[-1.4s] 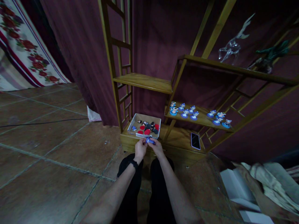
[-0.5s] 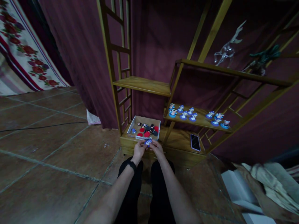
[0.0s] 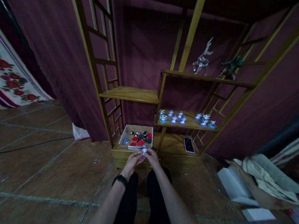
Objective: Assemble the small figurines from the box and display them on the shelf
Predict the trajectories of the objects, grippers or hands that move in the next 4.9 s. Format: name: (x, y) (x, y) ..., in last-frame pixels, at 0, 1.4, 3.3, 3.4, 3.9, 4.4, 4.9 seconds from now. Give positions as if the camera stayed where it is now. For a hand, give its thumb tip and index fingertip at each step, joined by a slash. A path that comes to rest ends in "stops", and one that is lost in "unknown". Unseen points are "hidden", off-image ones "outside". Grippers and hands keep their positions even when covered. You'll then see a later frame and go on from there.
blue-white figurine on purple base: (144, 151) (194, 118) (193, 123) stops
red round figurine base: (140, 142) (140, 142) (140, 142) (140, 142) (140, 142) (138, 137) (124, 135)
left hand: (143, 155)/(143, 153) (144, 153)/(144, 151) (138, 153)/(138, 151) (131, 145)/(131, 142) (127, 133)/(127, 131) (136, 135)/(136, 135) (123, 135)/(122, 132)
right hand: (144, 153)/(144, 151) (194, 119)/(195, 117) (192, 133)/(195, 127) (169, 143)/(167, 139) (141, 143)/(139, 140) (139, 137)/(139, 137) (131, 135)/(129, 135)

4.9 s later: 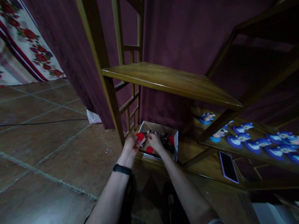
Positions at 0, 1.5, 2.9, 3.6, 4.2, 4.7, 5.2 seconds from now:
small blue-white figurine: hidden (164, 139) (164, 140) (164, 141) (162, 143) (158, 136) (161, 137)
red round figurine base: (141, 137) (159, 143) (159, 145) (157, 144) (158, 146) (159, 141) (159, 143)
left hand: (139, 138)/(139, 134) (158, 141)/(158, 141) (159, 141)/(157, 141) (160, 141)/(158, 144) (159, 143)/(157, 144) (157, 140)/(156, 139) (159, 141)/(157, 139)
right hand: (149, 138)/(146, 137) (163, 141)/(164, 133) (163, 142)/(161, 138) (163, 143)/(161, 139) (163, 145)/(159, 142) (166, 139)/(163, 136) (161, 141)/(160, 140)

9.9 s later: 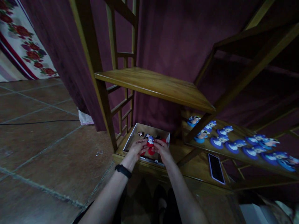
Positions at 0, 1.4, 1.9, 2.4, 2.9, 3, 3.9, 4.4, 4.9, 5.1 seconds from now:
small blue-white figurine: (150, 140) (153, 139) (153, 137) (153, 138) (154, 139) (154, 139) (160, 145) (157, 156) (157, 167) (155, 169)
red round figurine base: (150, 144) (153, 144) (153, 143) (152, 143) (152, 144) (153, 145) (155, 155) (157, 161) (157, 173) (154, 176)
left hand: (148, 142)/(148, 140) (152, 145)/(151, 140) (154, 143)/(150, 140) (154, 147)/(152, 140) (154, 148)/(153, 141) (154, 149)/(153, 142) (153, 152)/(158, 144) (157, 159)/(157, 157) (153, 169)/(153, 167) (151, 172)/(150, 170)
right hand: (154, 143)/(153, 141) (156, 141)/(155, 140) (155, 142)/(154, 140) (156, 144)/(156, 142) (155, 144)/(155, 141) (155, 144)/(155, 141) (157, 149)/(158, 142) (161, 161)/(160, 157) (162, 173)/(161, 169) (160, 175)/(158, 170)

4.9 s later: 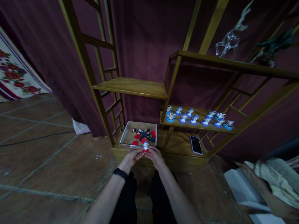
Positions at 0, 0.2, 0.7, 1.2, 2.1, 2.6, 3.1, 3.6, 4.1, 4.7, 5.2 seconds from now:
small blue-white figurine: (145, 146) (144, 148) (142, 151) (149, 150) (146, 145) (144, 146) (145, 147) (143, 146) stops
red round figurine base: (146, 151) (144, 153) (142, 156) (147, 155) (145, 149) (143, 150) stops
left hand: (143, 149)/(143, 148) (142, 151)/(141, 150) (141, 154)/(140, 153) (148, 152)/(146, 150) (144, 147)/(143, 146) (142, 148)/(142, 147) stops
right hand: (148, 148)/(148, 147) (147, 150)/(147, 149) (144, 153)/(145, 150) (148, 155)/(150, 150) (147, 146)/(149, 146) stops

